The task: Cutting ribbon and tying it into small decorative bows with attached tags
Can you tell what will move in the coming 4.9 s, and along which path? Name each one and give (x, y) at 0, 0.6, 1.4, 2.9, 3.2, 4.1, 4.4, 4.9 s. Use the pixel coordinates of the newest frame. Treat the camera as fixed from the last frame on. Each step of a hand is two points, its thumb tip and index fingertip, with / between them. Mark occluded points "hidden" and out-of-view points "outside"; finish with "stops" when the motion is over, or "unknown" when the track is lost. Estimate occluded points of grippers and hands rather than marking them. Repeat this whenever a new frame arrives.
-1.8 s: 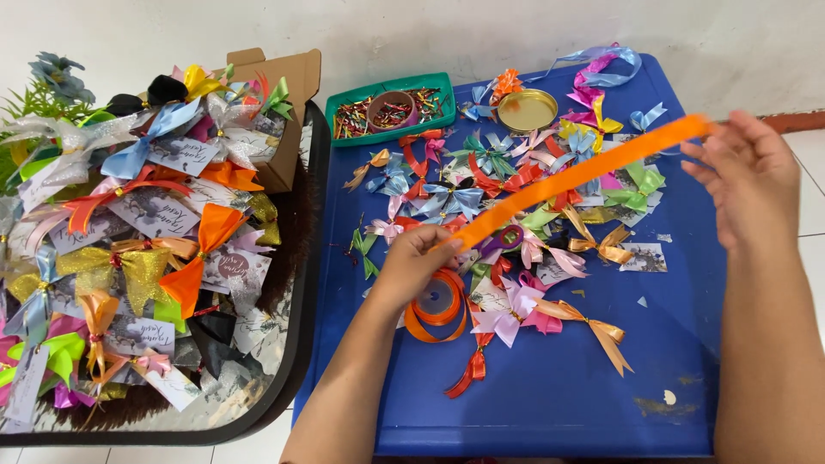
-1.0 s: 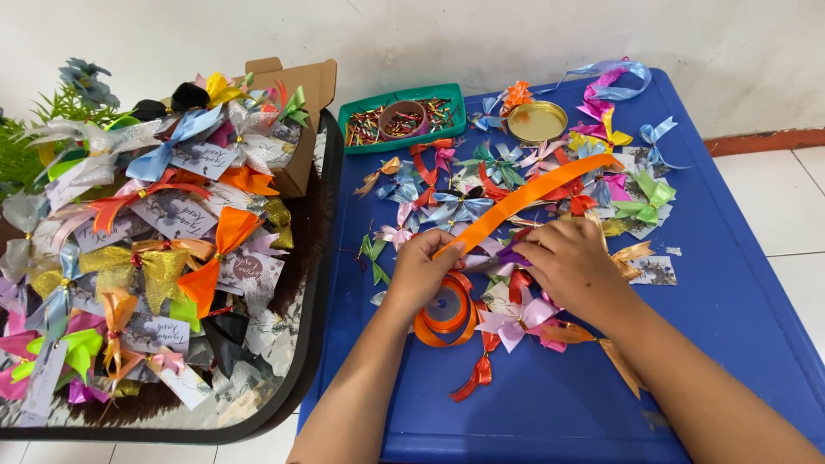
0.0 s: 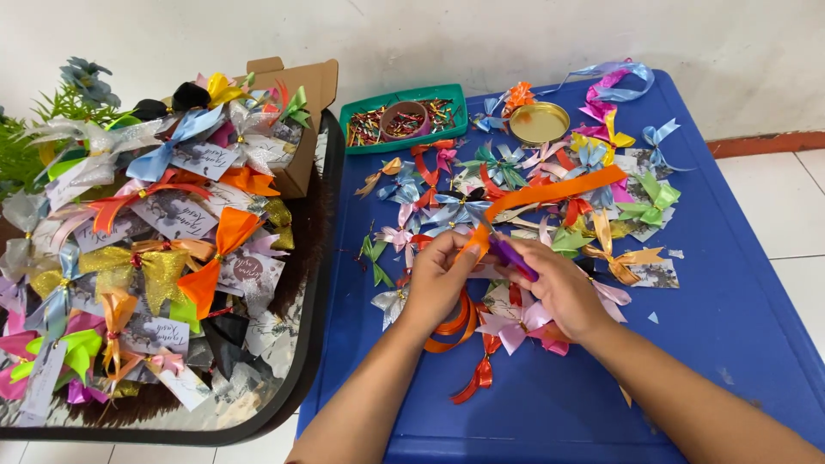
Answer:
orange ribbon strip: (541, 193) (525, 202) (531, 212) (543, 232) (543, 232) (464, 262) (465, 267) (467, 276)
purple-handled scissors: (505, 250) (487, 285) (496, 288) (500, 294) (497, 296) (501, 291) (503, 300) (503, 302)
left hand: (478, 248)/(480, 249) (446, 235)/(447, 244) (462, 254)/(458, 264) (460, 261)/(459, 268) (462, 263)/(459, 270) (472, 273)/(460, 288) (477, 279)/(464, 297) (484, 295)/(467, 309)
right hand: (528, 254)/(502, 238) (502, 317)/(480, 275) (506, 311)/(487, 285) (513, 316)/(486, 290) (511, 317)/(482, 291) (545, 311)/(487, 299) (543, 327)/(481, 310) (547, 322)/(485, 306)

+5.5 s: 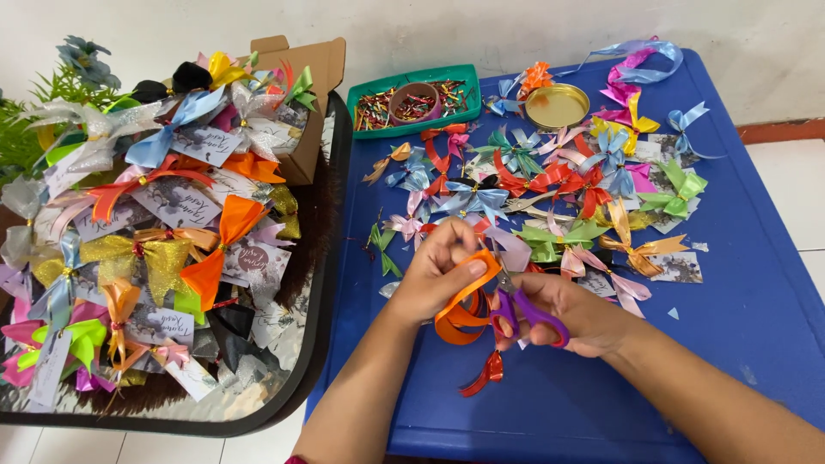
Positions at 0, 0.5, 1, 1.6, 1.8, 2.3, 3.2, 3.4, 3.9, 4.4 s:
orange ribbon strip: (480, 273) (484, 284) (487, 287) (474, 321) (473, 319) (473, 321) (475, 321) (476, 323) (488, 318) (480, 317)
purple-handled scissors: (516, 302) (526, 293) (532, 302) (541, 308) (532, 311) (530, 314) (536, 320) (533, 320) (596, 261) (570, 252)
left hand: (483, 265)/(473, 255) (495, 268)/(492, 283) (512, 273)/(508, 286) (505, 283)/(494, 290) (504, 286)/(492, 291) (504, 295)/(486, 303) (500, 306)/(487, 311) (502, 311)/(494, 312) (491, 280)/(489, 280) (463, 225)/(484, 219)
right hand: (533, 340)/(500, 305) (585, 326)/(510, 294) (584, 347)/(508, 307) (590, 340)/(502, 302) (568, 350)/(504, 314) (567, 352)/(500, 313) (568, 347)/(501, 320) (559, 353)/(499, 321) (594, 298)/(556, 249) (566, 267)/(589, 234)

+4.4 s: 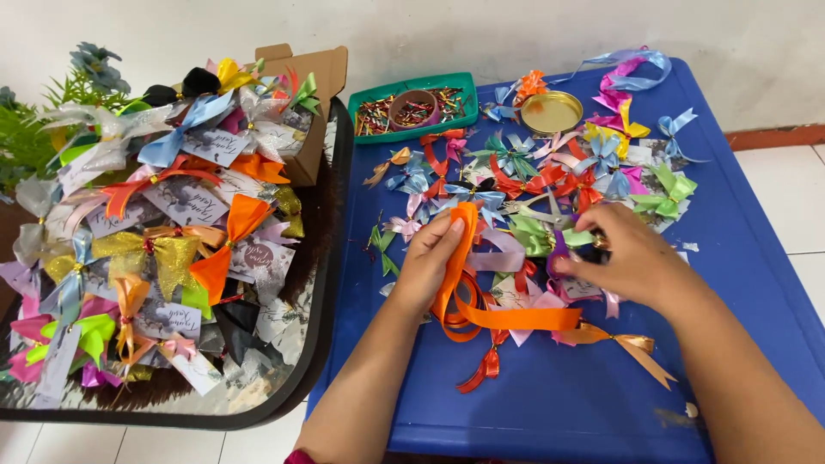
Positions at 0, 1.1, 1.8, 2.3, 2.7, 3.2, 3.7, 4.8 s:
orange ribbon strip: (477, 314) (513, 268) (478, 301) (447, 283) (463, 308) (508, 364) (516, 364) (515, 365)
left hand: (460, 225)/(480, 219) (456, 222)/(472, 231) (493, 252)/(509, 252) (395, 204)/(417, 199) (422, 213)/(458, 213) (526, 290)/(518, 279) (532, 287)/(520, 270) (530, 268)/(536, 279)
right hand: (560, 267)/(582, 235) (600, 205)/(602, 217) (524, 368)/(517, 361) (516, 388)/(515, 386) (515, 317)/(499, 313) (527, 283)/(528, 254) (536, 268)/(533, 261) (537, 260)/(530, 262)

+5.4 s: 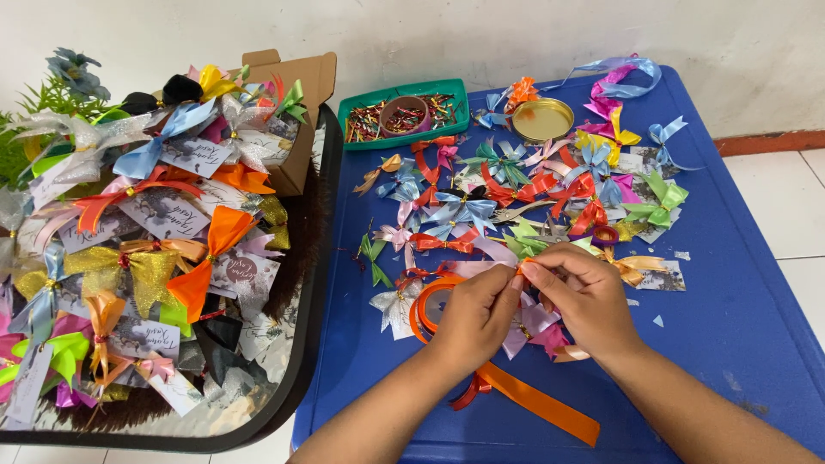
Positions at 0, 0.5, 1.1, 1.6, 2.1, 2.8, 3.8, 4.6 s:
orange ribbon strip: (503, 382) (502, 380) (498, 372) (485, 365) (484, 365) (480, 368) (492, 368) (493, 364)
purple-handled scissors: (593, 235) (593, 235) (593, 235) (593, 235) (560, 270) (560, 272) (508, 312) (506, 311)
left hand: (518, 275)/(522, 299) (518, 277)/(526, 301) (498, 271)/(507, 294) (476, 264)/(483, 272) (476, 261)/(484, 268) (470, 261)/(479, 268) (485, 276)/(490, 279) (483, 274)/(488, 277)
right hand: (528, 268)/(524, 273) (529, 265)/(528, 270) (551, 245)/(547, 250) (549, 293)/(575, 257) (572, 289)/(573, 251) (544, 310)/(548, 228) (506, 355)/(488, 292) (502, 356)/(485, 289)

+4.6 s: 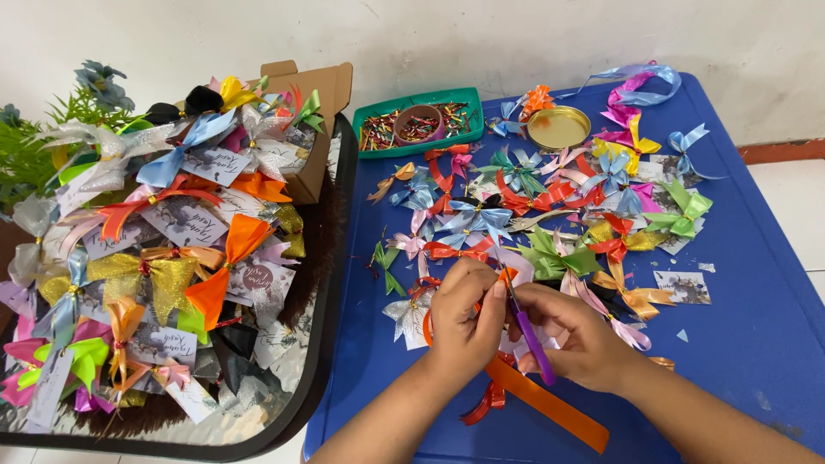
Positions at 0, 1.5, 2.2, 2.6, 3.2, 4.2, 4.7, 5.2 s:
purple-handled scissors: (526, 326) (525, 323) (526, 324) (525, 326) (524, 324) (534, 307) (565, 281) (579, 297)
left hand: (501, 286)/(507, 290) (501, 290)/(505, 294) (498, 292)/(500, 301) (496, 291)/(498, 302) (495, 294)/(497, 301) (492, 271)/(495, 298) (442, 249)/(495, 254) (470, 250)/(515, 245)
right hand: (520, 370)/(503, 300) (521, 348)/(498, 302) (522, 360)/(499, 303) (517, 357)/(496, 304) (517, 351)/(494, 308) (521, 337)/(506, 288) (565, 295)/(566, 230) (566, 308)/(576, 267)

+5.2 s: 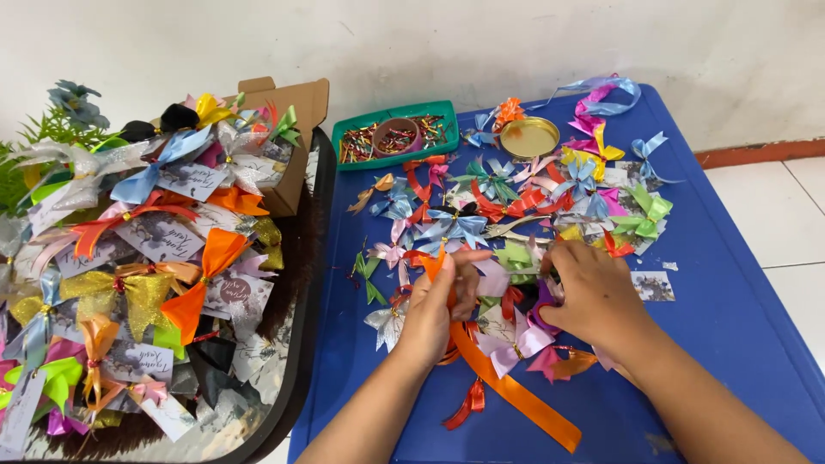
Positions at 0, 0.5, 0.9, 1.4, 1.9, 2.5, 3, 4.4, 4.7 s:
orange ribbon strip: (483, 367) (488, 390) (508, 410) (510, 295) (553, 221) (529, 320) (543, 361) (551, 373) (547, 373)
left hand: (445, 256)/(487, 250) (483, 278)/(512, 271) (526, 336)/(530, 269) (500, 295)/(503, 257) (430, 248)/(432, 232) (464, 276)/(444, 233) (504, 287)/(502, 283) (506, 297)/(508, 291) (507, 297)/(508, 292)
right hand: (541, 310)/(549, 270) (533, 314)/(531, 306) (505, 319)/(511, 326) (563, 261)/(543, 273) (688, 180)/(668, 183) (606, 250)/(590, 261) (515, 286)/(519, 279) (519, 293)/(511, 270) (522, 291)/(516, 279)

